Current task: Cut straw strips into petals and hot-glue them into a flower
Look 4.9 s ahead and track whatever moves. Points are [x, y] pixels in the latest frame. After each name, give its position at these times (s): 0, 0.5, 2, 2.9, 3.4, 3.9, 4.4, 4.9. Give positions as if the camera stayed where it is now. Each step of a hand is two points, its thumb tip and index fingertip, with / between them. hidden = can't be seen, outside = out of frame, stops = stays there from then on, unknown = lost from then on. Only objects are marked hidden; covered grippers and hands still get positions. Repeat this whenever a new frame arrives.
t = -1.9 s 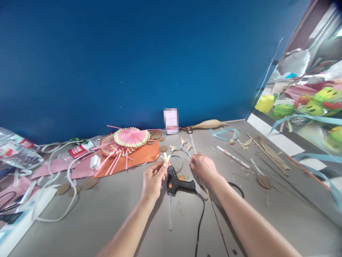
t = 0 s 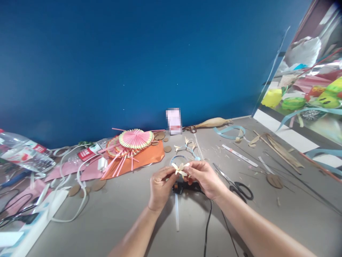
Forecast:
cream straw flower: [179, 170] [178, 170] [177, 167] [171, 163] [164, 157] [162, 158] [158, 155] [160, 153]
black hot glue gun: [181, 186] [181, 186] [181, 186] [181, 186] [181, 186] [181, 186] [179, 181] [196, 157]
left hand: [179, 173]/[182, 170] [179, 173]/[181, 174] [180, 172]/[179, 176] [174, 167]/[174, 169] [169, 164]/[168, 166] [168, 163]/[167, 166] [163, 160]/[163, 162] [164, 160]/[164, 162]
right hand: [184, 168]/[185, 174] [183, 169]/[180, 175] [183, 173]/[180, 173] [184, 172]/[178, 170] unknown

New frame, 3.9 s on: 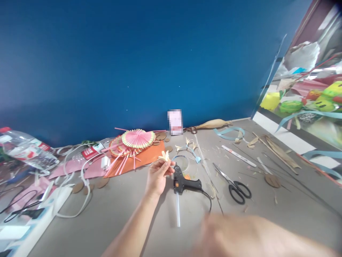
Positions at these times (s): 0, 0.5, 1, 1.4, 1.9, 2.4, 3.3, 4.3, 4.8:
cream straw flower: [165, 156] [161, 154] [163, 152] [161, 153] [160, 154] [148, 150] [166, 156] stops
black hot glue gun: [182, 183] [181, 180] [198, 156] [200, 154] [187, 142] [178, 142] [187, 166] stops
coil of thin wire: [181, 163] [181, 163] [180, 157] [180, 152] [180, 153] [182, 159] [188, 177] hidden hidden
left hand: [171, 162]/[170, 164] [166, 159]/[165, 161] [167, 158]/[167, 161] [166, 158]/[164, 161] [165, 158]/[165, 159] [152, 154]/[153, 155] [170, 161]/[170, 165] stops
right hand: [198, 250]/[194, 254] [190, 186]/[188, 180] [194, 162]/[194, 167] [194, 161]/[194, 165] [188, 151]/[190, 145] [180, 153]/[179, 148] [184, 174]/[185, 176] [183, 177]/[189, 177] [183, 178]/[188, 177]

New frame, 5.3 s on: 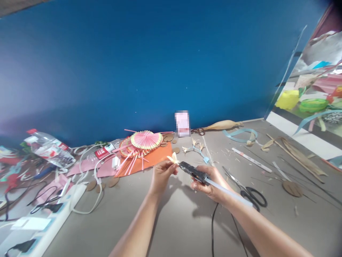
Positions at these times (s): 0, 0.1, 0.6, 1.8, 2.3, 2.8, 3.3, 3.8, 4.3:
right hand: [189, 184]/[196, 182] [189, 184]/[195, 182] [191, 184]/[197, 183] [188, 186]/[206, 184] [188, 187]/[205, 185] [191, 183]/[197, 178] [190, 183]/[200, 180] stops

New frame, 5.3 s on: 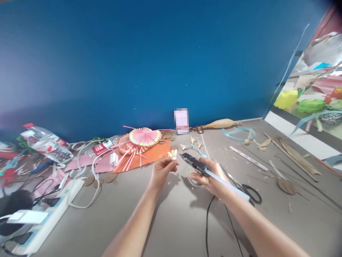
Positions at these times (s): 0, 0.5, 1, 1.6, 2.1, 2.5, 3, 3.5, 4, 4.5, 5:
cream straw flower: [173, 155] [165, 152] [156, 149] [166, 153] [183, 168] [183, 170] [185, 172] [188, 179] [187, 170] [185, 164] [185, 167]
black hot glue gun: [196, 164] [195, 167] [179, 173] [188, 176] [187, 181] stops
left hand: [176, 161]/[177, 164] [169, 156]/[169, 159] [160, 154]/[160, 154] [170, 158]/[169, 160] [185, 175]/[185, 177] [186, 176]/[186, 177] [187, 177]/[187, 182] [188, 183]/[189, 187] [188, 174]/[187, 178] [188, 169]/[189, 171] [186, 171]/[189, 173]
right hand: [190, 175]/[200, 173] [195, 178]/[198, 175] [193, 177]/[187, 173] [193, 182]/[193, 174] [188, 170]/[186, 173] [186, 173]/[186, 175] [187, 173]/[186, 174] [189, 179]/[190, 180] [191, 171]/[190, 166] [189, 168]/[188, 170] [189, 170]/[188, 171]

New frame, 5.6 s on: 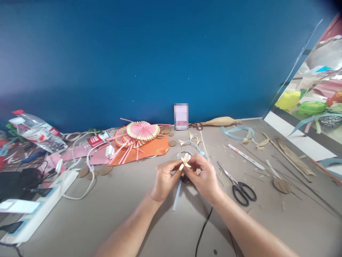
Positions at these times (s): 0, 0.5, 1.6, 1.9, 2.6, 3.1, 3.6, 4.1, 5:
cream straw flower: [185, 161] [185, 161] [184, 163] [185, 163] [185, 161] [183, 160] [182, 158] stops

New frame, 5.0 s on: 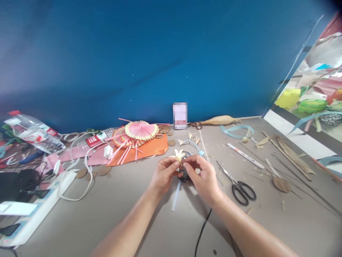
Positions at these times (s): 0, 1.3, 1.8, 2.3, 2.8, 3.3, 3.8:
cream straw flower: [178, 156] [165, 146] [169, 148] stops
black hot glue gun: [184, 175] [185, 162] stops
left hand: [181, 162]/[181, 163] [166, 150]/[168, 153] [170, 153]/[170, 155] stops
right hand: [186, 164]/[183, 163] [181, 171]/[181, 169] [180, 173]/[181, 171] [181, 171]/[184, 175] [181, 170]/[186, 176] stops

